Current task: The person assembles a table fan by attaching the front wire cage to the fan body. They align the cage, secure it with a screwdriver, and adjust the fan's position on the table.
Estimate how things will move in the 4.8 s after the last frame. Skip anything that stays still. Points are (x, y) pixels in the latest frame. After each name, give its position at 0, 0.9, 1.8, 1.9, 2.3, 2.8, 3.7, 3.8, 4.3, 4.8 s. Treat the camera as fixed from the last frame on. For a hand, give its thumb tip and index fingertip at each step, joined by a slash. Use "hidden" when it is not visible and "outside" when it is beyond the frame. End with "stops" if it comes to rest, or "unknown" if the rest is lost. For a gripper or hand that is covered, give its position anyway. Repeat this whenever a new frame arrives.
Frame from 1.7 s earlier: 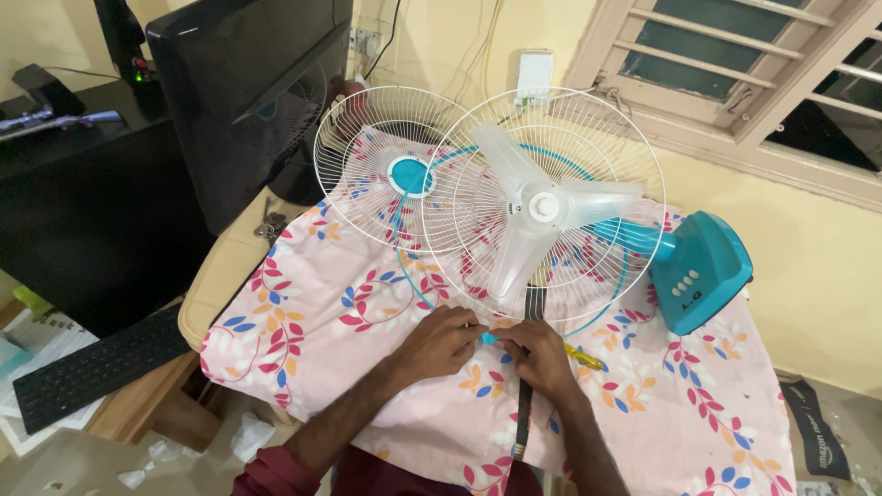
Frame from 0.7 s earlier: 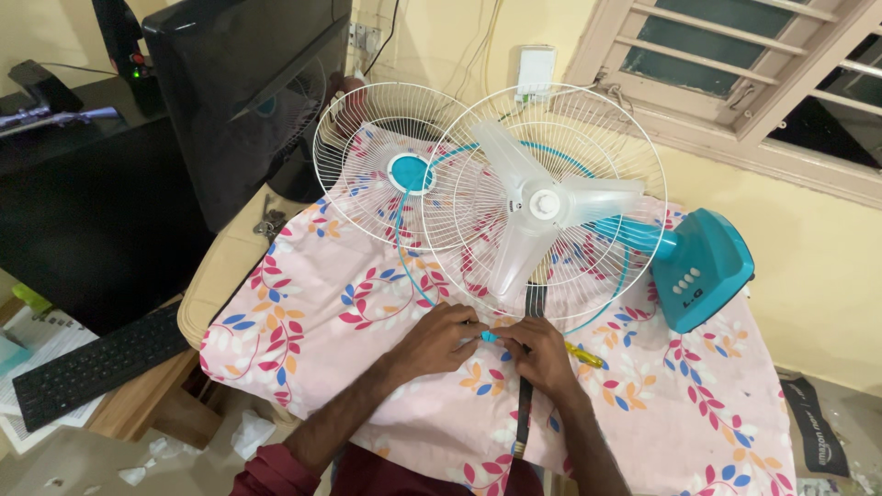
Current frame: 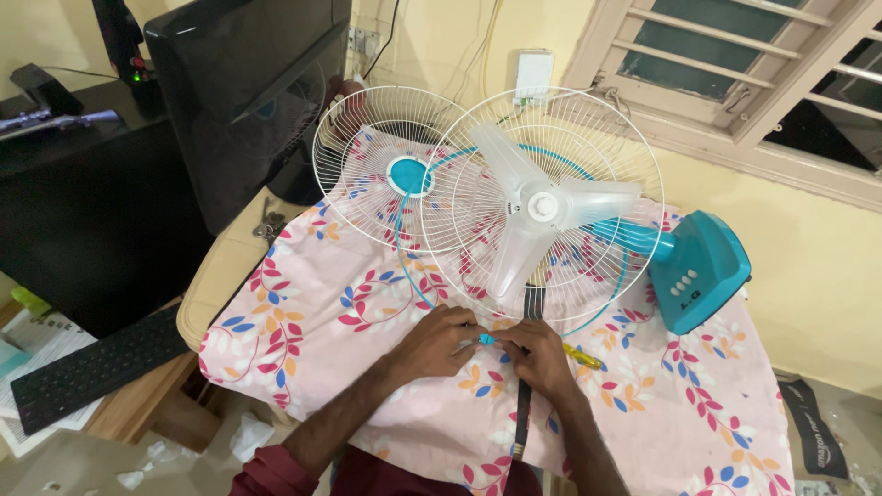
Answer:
blue plastic fan guard ring: (511, 242) (512, 243) (513, 243) (513, 243) (515, 241) (526, 243) (518, 210) (521, 209) (537, 210) (526, 205)
left hand: (472, 349)/(482, 337) (473, 347)/(482, 338) (475, 347)/(484, 338) (475, 347)/(484, 339) (475, 348)/(485, 337) (449, 293)/(443, 282) (432, 262)/(426, 246) (433, 261)/(430, 249) (443, 257)/(437, 242) (439, 251)/(430, 232)
right hand: (503, 345)/(494, 333) (504, 348)/(493, 334) (504, 347)/(494, 334) (504, 347)/(494, 334) (504, 346)/(493, 334) (505, 339)/(496, 328) (592, 305)/(626, 299) (600, 297)/(616, 294) (614, 294)/(619, 293) (638, 262)/(627, 258)

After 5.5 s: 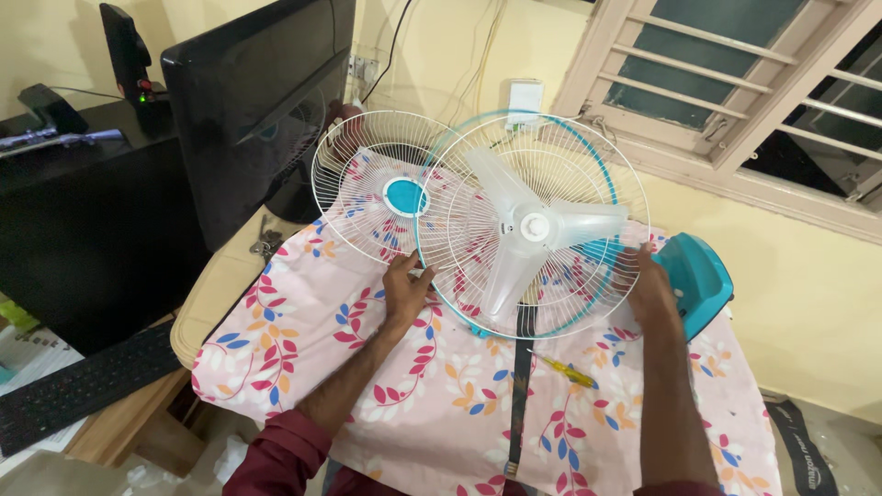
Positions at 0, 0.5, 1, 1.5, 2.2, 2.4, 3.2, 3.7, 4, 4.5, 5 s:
blue plastic fan guard ring: (518, 226) (533, 224) stops
right hand: (647, 247)/(623, 252) (655, 247)/(648, 241) (642, 242)/(646, 235) (648, 227)/(651, 232) (649, 228)/(655, 228) (650, 229)/(654, 229) (648, 226)/(653, 225) (648, 226)/(655, 225) (649, 224)/(655, 223) (647, 226)/(653, 224) (646, 244)/(648, 236)

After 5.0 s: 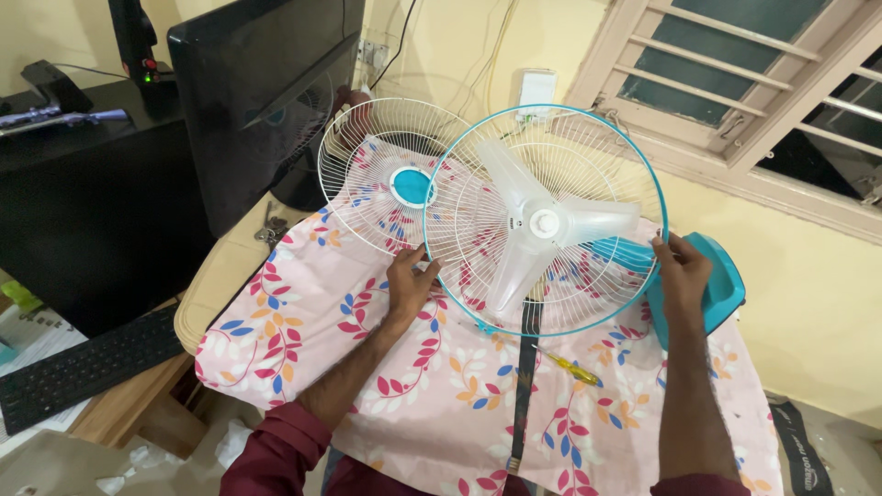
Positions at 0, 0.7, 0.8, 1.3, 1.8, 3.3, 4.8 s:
left hand: (440, 263)/(432, 241) (440, 263)/(431, 242) (441, 263)/(432, 242) (441, 263)/(433, 244) (440, 259)/(433, 245) (438, 254)/(433, 243) (436, 245)/(430, 231)
right hand: (655, 242)/(658, 234) (635, 283)/(640, 278) (629, 291)/(635, 289) (593, 316)/(594, 317) (601, 307)/(619, 306) (659, 206)/(669, 199) (555, 89)/(555, 86)

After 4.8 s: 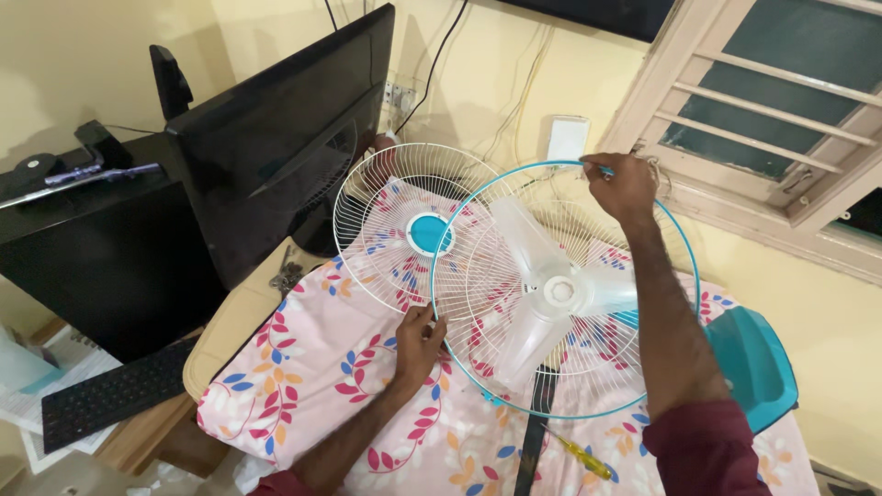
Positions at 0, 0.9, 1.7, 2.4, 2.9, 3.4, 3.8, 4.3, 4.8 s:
left hand: (446, 318)/(442, 302) (445, 318)/(440, 301) (447, 320)/(443, 300) (448, 319)/(441, 301) (447, 311)/(447, 304) (483, 221)/(476, 195) (499, 180)/(504, 177) (500, 187)/(502, 179) (497, 188)/(501, 177)
right hand: (584, 162)/(584, 158) (557, 163)/(557, 159) (577, 169)/(559, 157) (634, 199)/(640, 183) (660, 198)/(664, 195) (648, 193)/(648, 185) (647, 197)/(650, 188) (648, 195)/(648, 185) (657, 200)/(656, 185)

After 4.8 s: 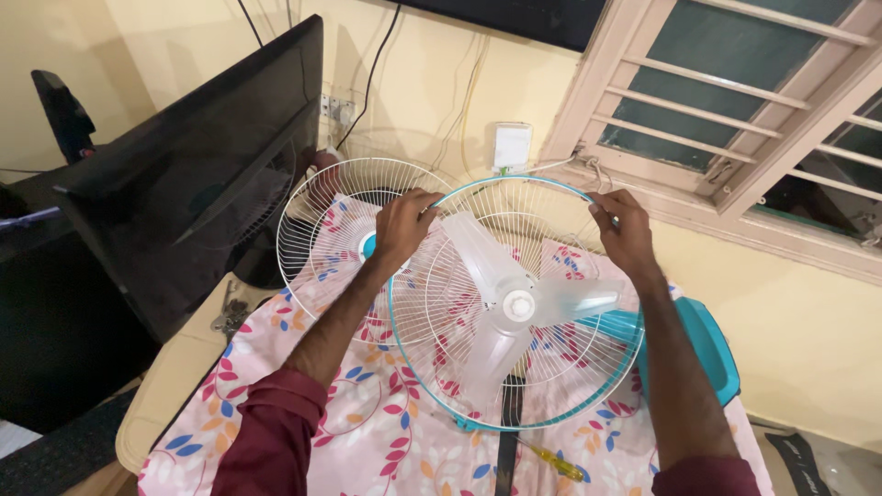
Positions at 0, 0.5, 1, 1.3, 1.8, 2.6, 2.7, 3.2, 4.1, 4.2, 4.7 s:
left hand: (437, 209)/(440, 197) (412, 240)/(412, 229) (400, 296)/(395, 276) (399, 297)/(393, 276) (400, 313)/(394, 296) (408, 371)/(398, 371) (417, 375)/(408, 377) (419, 377)/(405, 379) (398, 341)/(395, 349) (397, 332)/(392, 332) (410, 358)/(398, 337)
right hand: (592, 207)/(589, 193) (623, 252)/(627, 241) (644, 328)/(652, 322) (644, 329)/(645, 324) (646, 338)/(653, 337) (574, 424)/(578, 431) (568, 427)/(574, 434) (566, 426)/(576, 433) stops

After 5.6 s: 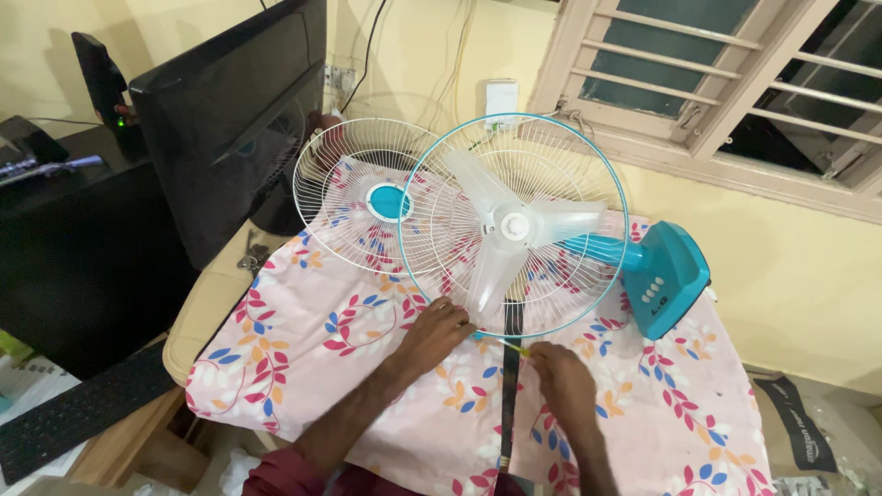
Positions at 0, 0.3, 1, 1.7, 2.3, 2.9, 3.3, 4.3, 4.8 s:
right hand: (534, 358)/(534, 351) (522, 359)/(520, 350) (521, 359)/(521, 349) (523, 346)/(525, 342) (523, 354)/(525, 344) (524, 355)/(532, 347) (530, 347)/(532, 347) (520, 352)/(528, 342) (527, 342)/(530, 339)

